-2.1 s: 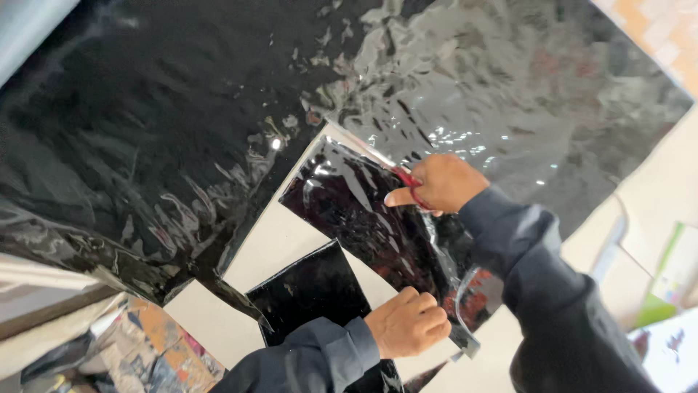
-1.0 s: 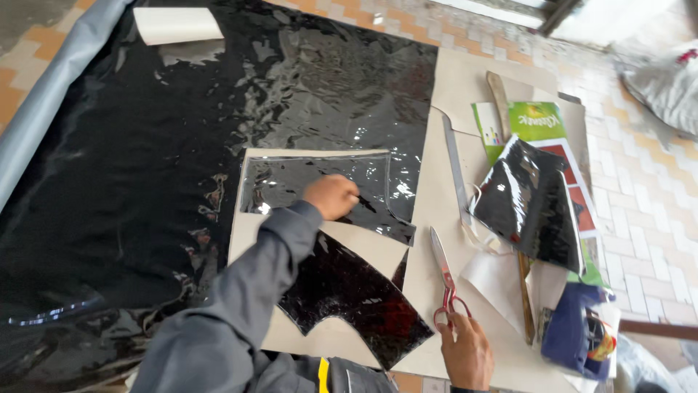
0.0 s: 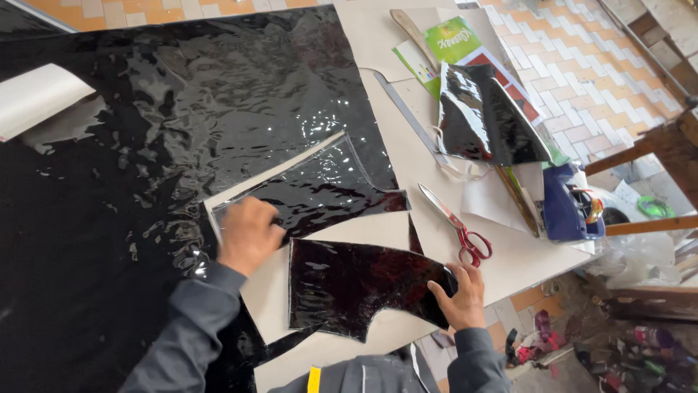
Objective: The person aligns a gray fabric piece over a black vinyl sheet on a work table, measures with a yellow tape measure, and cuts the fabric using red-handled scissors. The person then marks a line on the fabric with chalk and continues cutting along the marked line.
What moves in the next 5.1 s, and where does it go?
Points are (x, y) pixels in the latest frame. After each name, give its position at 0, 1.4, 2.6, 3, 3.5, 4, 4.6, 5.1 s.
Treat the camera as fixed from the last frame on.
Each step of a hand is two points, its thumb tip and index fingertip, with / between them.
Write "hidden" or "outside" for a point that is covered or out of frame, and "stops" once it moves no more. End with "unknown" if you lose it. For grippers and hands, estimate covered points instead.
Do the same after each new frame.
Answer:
curved vinyl side panel with gray back: (365, 284) (325, 256) (314, 249) (315, 247) (320, 244) (318, 248) stops
triangular black vinyl scrap: (414, 238) hidden hidden hidden hidden (400, 246) (417, 257) (416, 260)
left hand: (280, 226)/(275, 214) (249, 258)/(232, 253) (236, 252)/(209, 253) (235, 246)/(210, 244) (236, 240)/(212, 240) (239, 244)/(215, 244) (233, 243)/(212, 243) (238, 252)/(215, 254)
right hand: (430, 284)/(449, 268) (415, 229)/(427, 225) (398, 217)/(413, 214) (399, 215)/(413, 213) (404, 210)/(418, 207) (412, 220)/(425, 214) (413, 274)/(420, 267) (408, 289)/(413, 279)

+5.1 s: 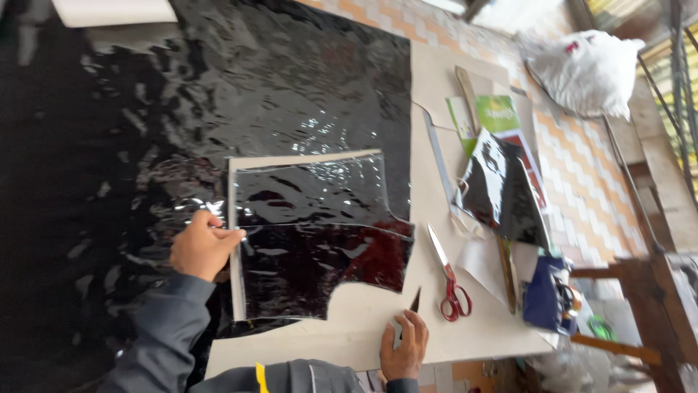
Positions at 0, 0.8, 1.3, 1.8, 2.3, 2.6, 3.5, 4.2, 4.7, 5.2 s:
long narrow vinyl panel with gray back: (316, 194) (316, 194) (316, 194) (316, 194) (316, 194) (316, 194) (316, 194) (316, 194) (321, 180) (325, 166)
curved vinyl side panel with gray back: (322, 262) (321, 255) (289, 298) stops
wide vinyl bodice piece with gray back: (502, 191) (502, 191) (511, 195) (541, 188) (381, 305) (294, 334) (311, 256) (310, 234) (306, 231) (319, 229)
triangular black vinyl scrap: (416, 303) (409, 311) (405, 315) stops
left hand: (239, 236)/(215, 231) (237, 233)/(214, 231) (243, 240)/(224, 240) (230, 239)/(218, 234) (393, 340)/(386, 281) (315, 333)/(304, 308) (247, 231)/(237, 220) (250, 215)/(236, 198) (237, 194)/(228, 181) (260, 192)/(256, 177)
right hand: (390, 327)/(398, 319) (400, 267)/(409, 268) (472, 225)/(476, 210) (510, 228)/(514, 223) (423, 312)/(437, 281) (337, 357)/(338, 326) (380, 257)/(384, 244) (379, 220)/(388, 214) (377, 215)/(387, 210) (377, 192)/(392, 193)

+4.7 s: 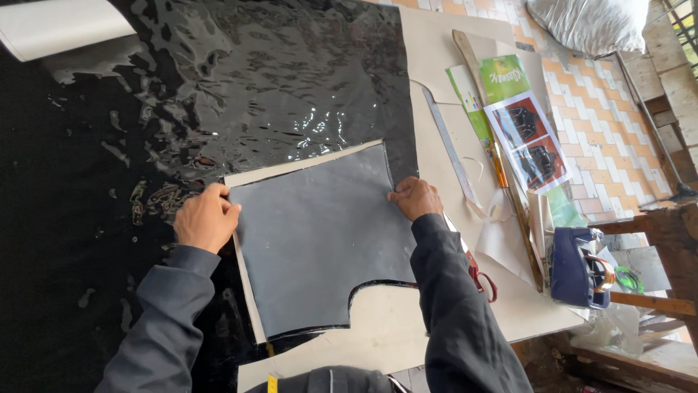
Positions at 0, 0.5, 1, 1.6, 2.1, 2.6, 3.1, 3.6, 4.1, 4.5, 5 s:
long narrow vinyl panel with gray back: (325, 178) (325, 158) (302, 243) (302, 270) (305, 264) (308, 267) (306, 274) (291, 268) (311, 279) stops
curved vinyl side panel with gray back: (314, 320) (314, 320) (314, 320) (314, 320) (314, 320) (314, 320) (403, 264) (538, 282) outside (314, 338) (327, 325)
wide vinyl bodice piece with gray back: (318, 235) (331, 231) (284, 163) (295, 203) (299, 199) (295, 203) (299, 206) (279, 199) (291, 210) stops
left hand: (238, 206)/(225, 192) (261, 200)/(254, 184) (210, 263)/(200, 260) (210, 295)/(208, 287) (214, 290)/(212, 287) (210, 299)/(208, 298) (228, 310)/(220, 303) (199, 310)/(171, 308) (260, 281)/(343, 304) (212, 307)/(264, 306) (252, 323)/(250, 282)
right hand: (390, 199)/(400, 191) (387, 175)/(403, 172) (419, 236)/(410, 230) (386, 293)/(388, 288) (390, 291)/(391, 287) (392, 290)/(391, 287) (416, 268)/(416, 271) (607, 268)/(609, 279) outside (421, 319)/(413, 324) (421, 331)/(426, 310)

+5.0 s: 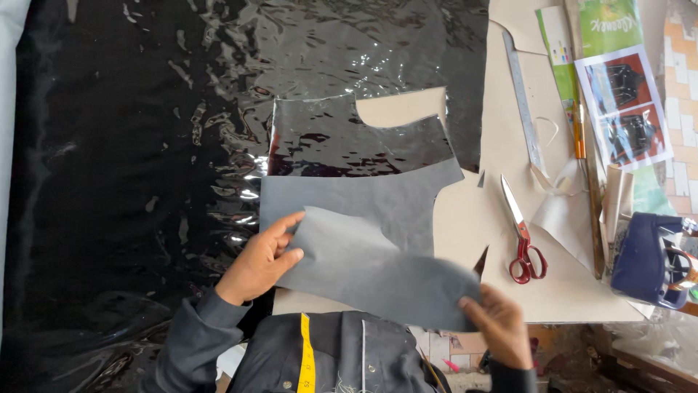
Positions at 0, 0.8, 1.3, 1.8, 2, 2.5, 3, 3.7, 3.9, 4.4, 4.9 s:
long narrow vinyl panel with gray back: (360, 199) (360, 199) (360, 199) (360, 199) (360, 199) (360, 199) (360, 199) (360, 199) (360, 199) (423, 215) (408, 225)
curved vinyl side panel with gray back: (376, 271) (368, 165) (370, 164) (372, 161) (370, 165) (376, 166) (369, 157) (370, 150) stops
left hand: (300, 255)/(302, 216) (283, 162)/(278, 143) (285, 155)/(264, 145) (286, 152)/(264, 139) (286, 154)/(263, 141) (289, 154)/(265, 144) (325, 159)/(322, 136) (335, 158)/(337, 136) (334, 163)/(336, 136) (332, 166)/(336, 133) (306, 223)/(311, 202)
right hand: (464, 301)/(471, 283) (465, 172)/(471, 160) (462, 174)/(471, 169) (465, 180)/(478, 175) (465, 182)/(477, 177) (469, 181)/(484, 175) (461, 177)/(474, 173) (486, 178)/(486, 173) (448, 206)/(461, 192) (439, 202)/(454, 184) (441, 259)/(441, 246)

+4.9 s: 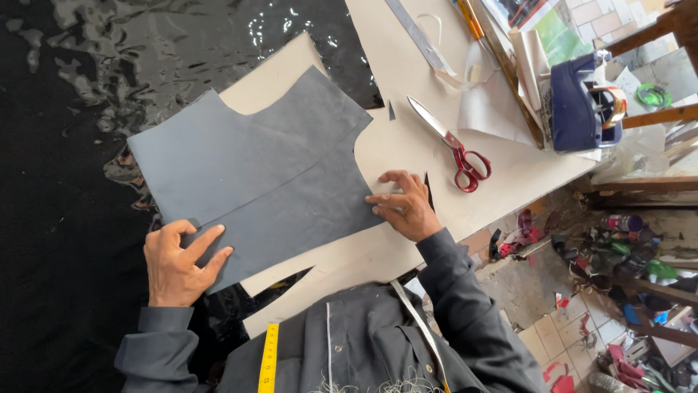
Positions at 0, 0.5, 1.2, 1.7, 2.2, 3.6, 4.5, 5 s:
long narrow vinyl panel with gray back: (286, 222) (285, 219) (292, 225) (284, 226) (281, 215) (280, 214) (279, 239) (279, 239)
left hand: (228, 252)/(218, 232) (227, 248)/(218, 230) (204, 275)/(187, 256) (206, 275)/(188, 255) (212, 258)/(196, 239) (214, 261)/(197, 243) (123, 310)/(115, 300) (279, 262)/(279, 253)
right hand: (376, 215)/(368, 204) (375, 211)/(370, 200) (377, 217)/(370, 203) (374, 216)/(367, 202) (380, 210)/(373, 195) (379, 212)/(372, 197) (421, 195)/(422, 182) (412, 195)/(416, 181)

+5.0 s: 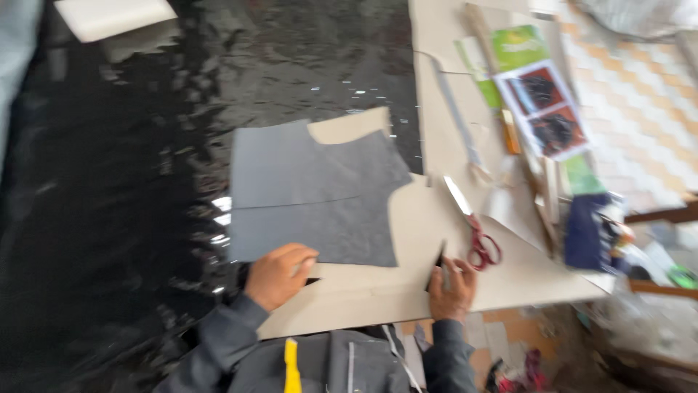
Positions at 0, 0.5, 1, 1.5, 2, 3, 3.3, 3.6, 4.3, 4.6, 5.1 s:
long narrow vinyl panel with gray back: (322, 231) (322, 231) (322, 231) (322, 231) (322, 231) (303, 252) (306, 261) (309, 259) (305, 266) (317, 275) (430, 203)
small piece of tailor's chalk: hidden hidden hidden (465, 192) (443, 187) (445, 193) (445, 193) (445, 193) (445, 193) (445, 193) hidden
yellow tape measure: (291, 367) (291, 367) (291, 367) (291, 367) (291, 367) (291, 367) (291, 367) (291, 367) outside outside hidden
left hand: (309, 261)/(311, 255) (294, 198)/(292, 182) (295, 210)/(290, 198) (309, 213)/(299, 200) (308, 215)/(301, 206) (252, 273)/(224, 254) (236, 275)/(203, 248) (241, 279)/(204, 253) outside (277, 384)/(266, 384) outside
right hand: (436, 266)/(445, 255) (447, 273)/(455, 265) (496, 190)/(509, 193) (469, 190)/(476, 184) (443, 193)/(443, 178) (357, 288)/(351, 267) (389, 224)/(400, 212) (393, 220)/(401, 216) (338, 318)/(336, 258) (357, 287)/(350, 276) (427, 312)/(420, 267)

